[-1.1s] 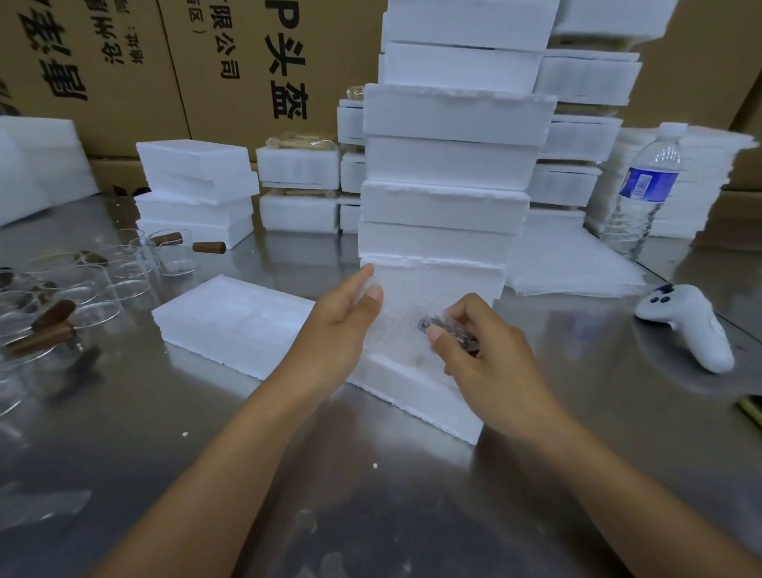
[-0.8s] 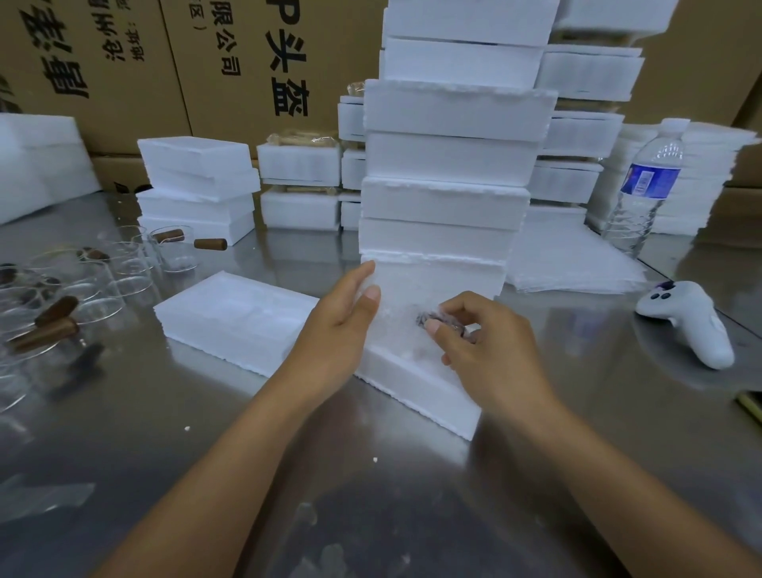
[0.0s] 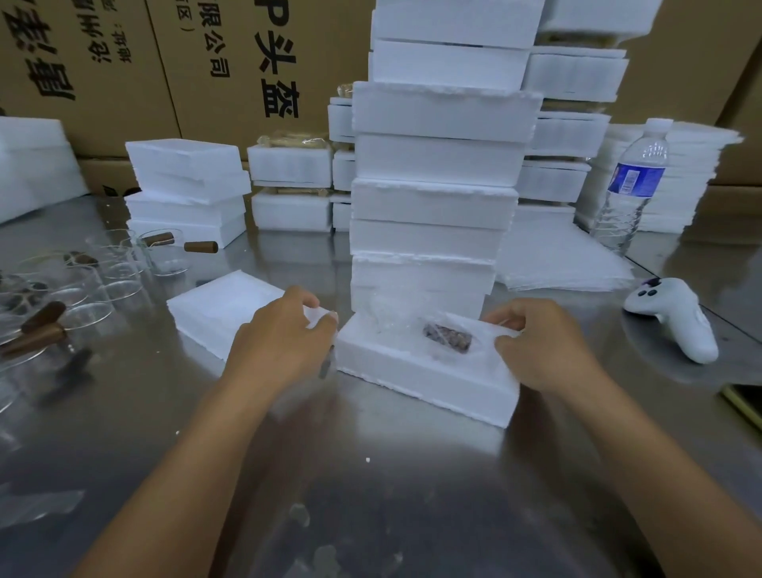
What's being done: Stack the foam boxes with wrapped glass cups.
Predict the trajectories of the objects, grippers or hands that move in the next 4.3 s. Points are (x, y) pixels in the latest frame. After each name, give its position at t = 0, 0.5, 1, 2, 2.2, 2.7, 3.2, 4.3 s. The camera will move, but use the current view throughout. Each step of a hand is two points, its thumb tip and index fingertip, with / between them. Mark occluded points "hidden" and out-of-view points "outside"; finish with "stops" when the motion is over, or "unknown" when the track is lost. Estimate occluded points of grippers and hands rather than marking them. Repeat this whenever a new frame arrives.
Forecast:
white foam box base: (431, 367) (440, 367) (440, 367) (440, 367) (440, 367) (441, 377) (445, 375) (462, 31)
white foam box lid: (238, 315) (262, 261) (371, 244) (451, 312) (451, 316) (449, 319) (453, 318) outside
left hand: (329, 309)/(320, 307) (263, 226)/(248, 201) (291, 257)/(293, 214) (364, 283)/(375, 261) (362, 279)/(380, 275) (361, 297)/(383, 317) (383, 301)/(383, 306) outside
right hand: (504, 338)/(481, 321) (498, 313)/(494, 296) (563, 222)/(513, 228) (501, 279)/(499, 305) (501, 285)/(497, 303) (499, 290)/(498, 305) (512, 331)/(494, 344) outside

